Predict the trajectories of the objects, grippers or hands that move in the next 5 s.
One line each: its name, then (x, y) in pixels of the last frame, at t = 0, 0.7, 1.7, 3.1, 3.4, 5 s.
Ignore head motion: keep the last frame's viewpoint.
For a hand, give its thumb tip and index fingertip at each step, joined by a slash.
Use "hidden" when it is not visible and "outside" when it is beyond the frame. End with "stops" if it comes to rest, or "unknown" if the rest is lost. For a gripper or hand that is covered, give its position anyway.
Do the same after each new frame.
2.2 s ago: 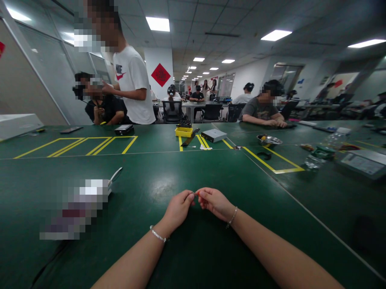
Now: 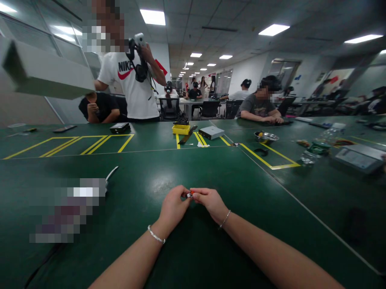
left hand: (189, 197)/(189, 197) (187, 197)/(186, 199) (188, 197)/(188, 190) (191, 202)/(194, 195) (191, 203)/(194, 196) (187, 194)/(190, 188)
right hand: (193, 195)/(190, 190) (190, 197)/(187, 189) (293, 183)/(292, 185) (285, 184)/(285, 184) (287, 184)/(290, 185) unknown

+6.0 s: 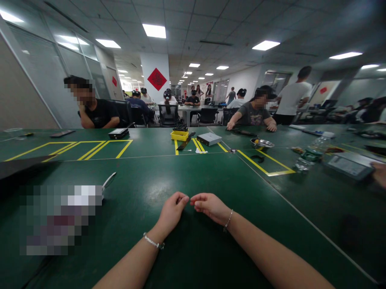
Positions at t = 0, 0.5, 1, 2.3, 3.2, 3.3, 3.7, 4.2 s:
left hand: (188, 197)/(188, 203) (190, 203)/(189, 202) (190, 205)/(187, 202) (191, 206)/(189, 202) (191, 205)/(188, 202) (190, 208)/(188, 202) (189, 201)/(189, 203) (190, 205)/(188, 202)
right hand: (194, 205)/(192, 201) (198, 192)/(195, 202) (194, 204)/(195, 204) (195, 205)/(195, 199) (198, 194)/(196, 200) (196, 201)/(195, 199) (197, 196)/(195, 202) (196, 204)/(195, 200)

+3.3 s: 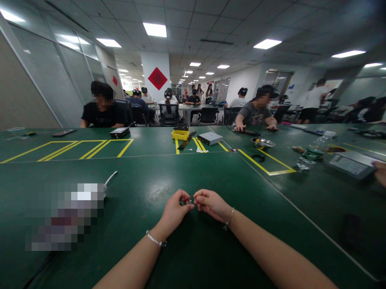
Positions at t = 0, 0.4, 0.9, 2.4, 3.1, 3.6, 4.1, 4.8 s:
small black and silver connector: (188, 201) (184, 200) (187, 200) (190, 201) (189, 199) (284, 190) hidden hidden
right hand: (197, 199)/(196, 198) (198, 194)/(197, 201) (197, 203)/(196, 198) (194, 200)/(195, 196) (193, 198)/(193, 195) (286, 187)/(284, 187) (268, 177)/(267, 172) (259, 178)/(266, 172)

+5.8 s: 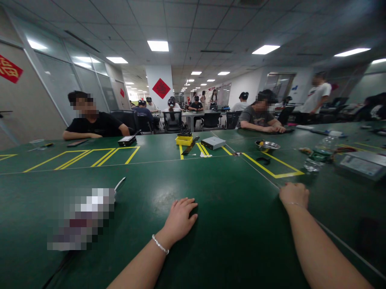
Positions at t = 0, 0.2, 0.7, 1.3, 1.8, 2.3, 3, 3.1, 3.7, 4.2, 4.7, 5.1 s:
small black and silver connector: hidden hidden (193, 206) (191, 202) (190, 198) (192, 202) (193, 203) (193, 202) (191, 201) (191, 201) (191, 201) (203, 195)
small orange-red plastic cap: hidden (290, 192) (290, 192) hidden hidden (198, 201) (199, 200) (198, 201) (194, 199) (196, 200) (194, 199) hidden
left hand: (196, 215)/(199, 204) (197, 213)/(198, 202) (195, 207)/(194, 208) (191, 202)/(193, 205) (191, 200)/(193, 199) (194, 205)/(194, 204) (193, 207)/(194, 202) (193, 206)/(194, 203) (193, 205)/(193, 203) (192, 204)/(192, 204) (191, 204)/(191, 204) (198, 211)/(197, 200)
right hand: (283, 186)/(282, 185) (250, 180)/(246, 179) (206, 195)/(204, 192) (287, 194)/(286, 193) (218, 188)/(218, 187) (200, 206)/(200, 201) (199, 205)/(198, 200) (198, 206)/(196, 201) (197, 203)/(192, 199) (197, 202)/(194, 199) (196, 202)/(192, 199) (204, 191)/(203, 190)

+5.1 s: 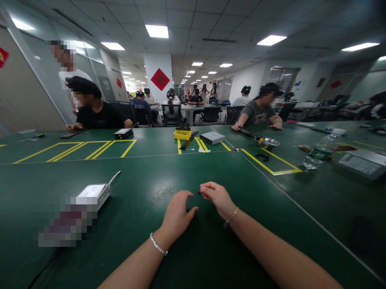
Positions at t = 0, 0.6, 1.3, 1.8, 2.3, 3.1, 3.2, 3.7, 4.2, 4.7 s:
small black and silver connector: (200, 193) (284, 188) (289, 190) hidden hidden (194, 194) (192, 193) (184, 191) (185, 195) (188, 191)
small orange-red plastic cap: hidden hidden (291, 189) (291, 189) (291, 189) (291, 189) (291, 189) (265, 189) (235, 190) (200, 191)
left hand: (194, 207)/(194, 196) (193, 210)/(193, 199) (199, 210)/(197, 195) (197, 209)/(196, 195) (196, 208)/(196, 196) (197, 206)/(195, 195) (193, 201)/(195, 196) (185, 192)/(187, 189) (189, 195)/(188, 194) (189, 192)/(192, 196)
right hand: (201, 187)/(200, 187) (287, 188)/(286, 187) (206, 191)/(203, 182) (278, 178)/(283, 178) (286, 188)/(286, 186) (196, 194)/(194, 188) (192, 197)/(190, 190) (279, 185)/(284, 183) (259, 181)/(255, 179) (200, 189)/(198, 194)

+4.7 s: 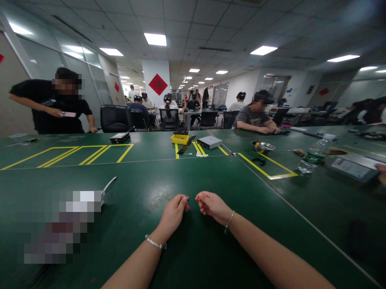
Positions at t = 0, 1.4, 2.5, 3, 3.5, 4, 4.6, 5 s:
small orange-red plastic cap: (198, 198) (193, 203) (194, 202) (193, 200) (190, 200) (190, 202) stops
left hand: (187, 198)/(190, 203) (189, 208)/(191, 201) (190, 207)/(190, 203) (190, 205)/(191, 204) (188, 204)/(188, 205) (191, 207)/(192, 205) stops
right hand: (198, 195)/(196, 200) (196, 201)/(195, 204) (195, 202)/(196, 199) (194, 200)/(190, 199) (192, 200)/(187, 201) (192, 203)/(192, 202) (190, 208)/(193, 204) (193, 206)/(195, 203)

